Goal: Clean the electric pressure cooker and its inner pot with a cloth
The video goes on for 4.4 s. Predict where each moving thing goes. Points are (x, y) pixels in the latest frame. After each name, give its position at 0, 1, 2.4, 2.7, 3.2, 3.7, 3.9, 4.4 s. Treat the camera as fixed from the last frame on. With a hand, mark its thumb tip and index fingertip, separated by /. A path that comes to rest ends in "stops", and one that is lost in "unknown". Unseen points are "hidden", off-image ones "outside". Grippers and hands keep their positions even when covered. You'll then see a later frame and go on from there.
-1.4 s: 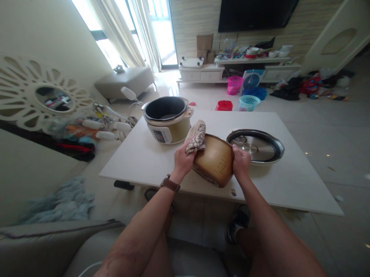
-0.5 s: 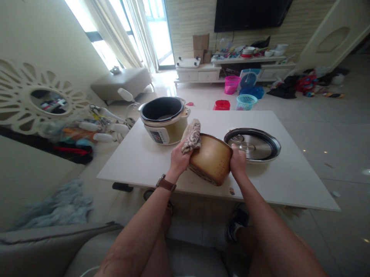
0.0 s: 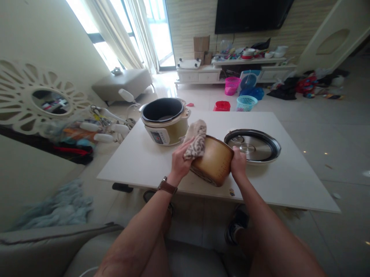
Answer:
patterned beige cloth: (195, 140) (201, 144) (184, 146) (203, 144) (183, 146) (196, 139) (199, 141) (182, 155)
left hand: (194, 153)/(198, 143) (197, 159)/(205, 146) (185, 147)/(187, 144) (199, 159)/(206, 146) (185, 147)/(188, 144) (193, 153)/(198, 142) (196, 156)/(203, 144) (183, 148)/(186, 149)
right hand: (234, 144)/(236, 157) (234, 144)/(234, 157) (236, 143)/(236, 158) (236, 144)/(236, 158) (237, 144)/(237, 157) (233, 144)/(232, 157) (232, 143)/(233, 158) (226, 144)/(234, 160)

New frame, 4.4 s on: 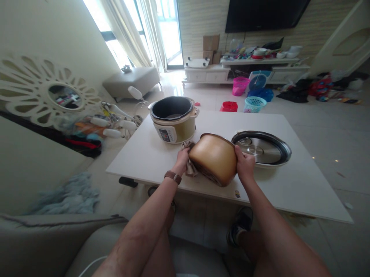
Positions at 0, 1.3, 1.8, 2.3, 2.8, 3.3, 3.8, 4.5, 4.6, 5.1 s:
golden inner pot: (213, 158) (223, 150) (221, 151) (218, 152) (220, 154) (218, 155) (217, 156) (213, 159) (214, 159) (222, 162)
patterned beige cloth: (188, 154) (197, 137) (213, 144) (185, 139) (202, 135) (196, 135) (195, 135) (196, 137) (197, 137) (208, 141)
left hand: (190, 147)/(192, 148) (202, 147)/(201, 135) (218, 162)/(220, 144) (185, 140)/(187, 138) (201, 148)/(202, 138) (195, 142)/(197, 139) (195, 143)/(197, 140) (197, 147)/(198, 138) (198, 148)/(200, 138) (210, 154)/(213, 143)
right hand: (235, 145)/(241, 162) (251, 148)/(243, 151) unknown

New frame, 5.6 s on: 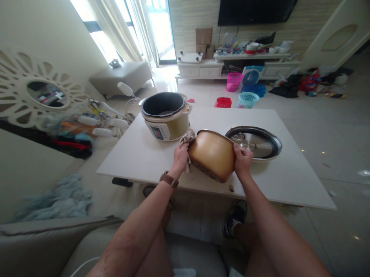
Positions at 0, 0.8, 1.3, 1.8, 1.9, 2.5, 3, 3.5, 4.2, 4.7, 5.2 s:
golden inner pot: (212, 155) (212, 156) (214, 155) (213, 154) (213, 155) (215, 154) (214, 154) (211, 154) (211, 155) (209, 154) (220, 148)
patterned beige cloth: (187, 141) (198, 137) (195, 135) (193, 135) (196, 136) (193, 135) (187, 138) (193, 135) (186, 137) (183, 140) (202, 137)
left hand: (189, 142)/(191, 139) (199, 150)/(202, 140) (195, 144)/(196, 136) (193, 144)/(194, 136) (196, 145)/(198, 136) (193, 144)/(195, 137) (187, 141)/(190, 139) (194, 146)/(195, 136) (187, 140)/(189, 139) (181, 140)/(183, 140) (207, 159)/(212, 144)
right hand: (235, 142)/(241, 158) (231, 140)/(236, 155) (238, 141)/(240, 157) (238, 138)/(237, 152) (236, 137)/(239, 153) (241, 141)/(242, 154) (241, 143)/(239, 152) (233, 138)/(233, 153) (238, 139)/(238, 155) (234, 139)/(237, 156) (244, 143)/(237, 145)

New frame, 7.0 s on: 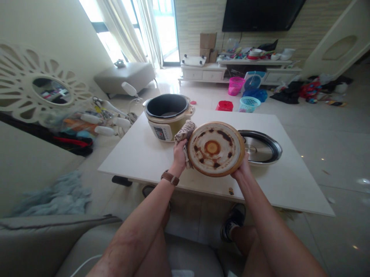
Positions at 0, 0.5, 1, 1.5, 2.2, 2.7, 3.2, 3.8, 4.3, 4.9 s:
left hand: (187, 139)/(187, 137) (193, 145)/(189, 138) (197, 146)/(190, 137) (196, 149)/(191, 138) (198, 145)/(190, 137) (197, 148)/(190, 138) (197, 153)/(191, 140) (194, 151)/(190, 139) (197, 155)/(192, 139) (200, 153)/(193, 138)

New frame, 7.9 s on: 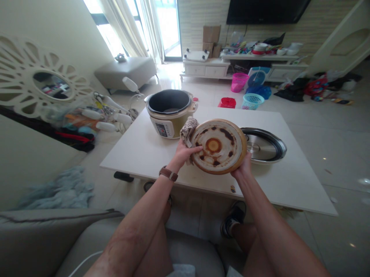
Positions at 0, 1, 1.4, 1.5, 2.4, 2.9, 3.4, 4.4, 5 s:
golden inner pot: (218, 146) (218, 146) (219, 147) (219, 147) (219, 146) (218, 147) (218, 147) (217, 145) (212, 153)
patterned beige cloth: (188, 132) (188, 132) (189, 132) (190, 132) (190, 133) (189, 133) (188, 134) (182, 126) (182, 128)
left hand: (203, 147)/(194, 134) (203, 147)/(194, 134) (203, 150)/(195, 135) (203, 151)/(196, 135) (203, 151)/(196, 134) (203, 148)/(194, 135) (203, 147)/(194, 135) (179, 129)/(178, 127) (180, 132)/(180, 131)
right hand: (243, 148)/(236, 145) (243, 148)/(236, 145) (243, 148)/(236, 145) (243, 147)/(236, 145) (243, 147)/(235, 145) (243, 148)/(236, 145) (243, 148)/(236, 146) (238, 147)/(239, 150) (203, 171)/(220, 176)

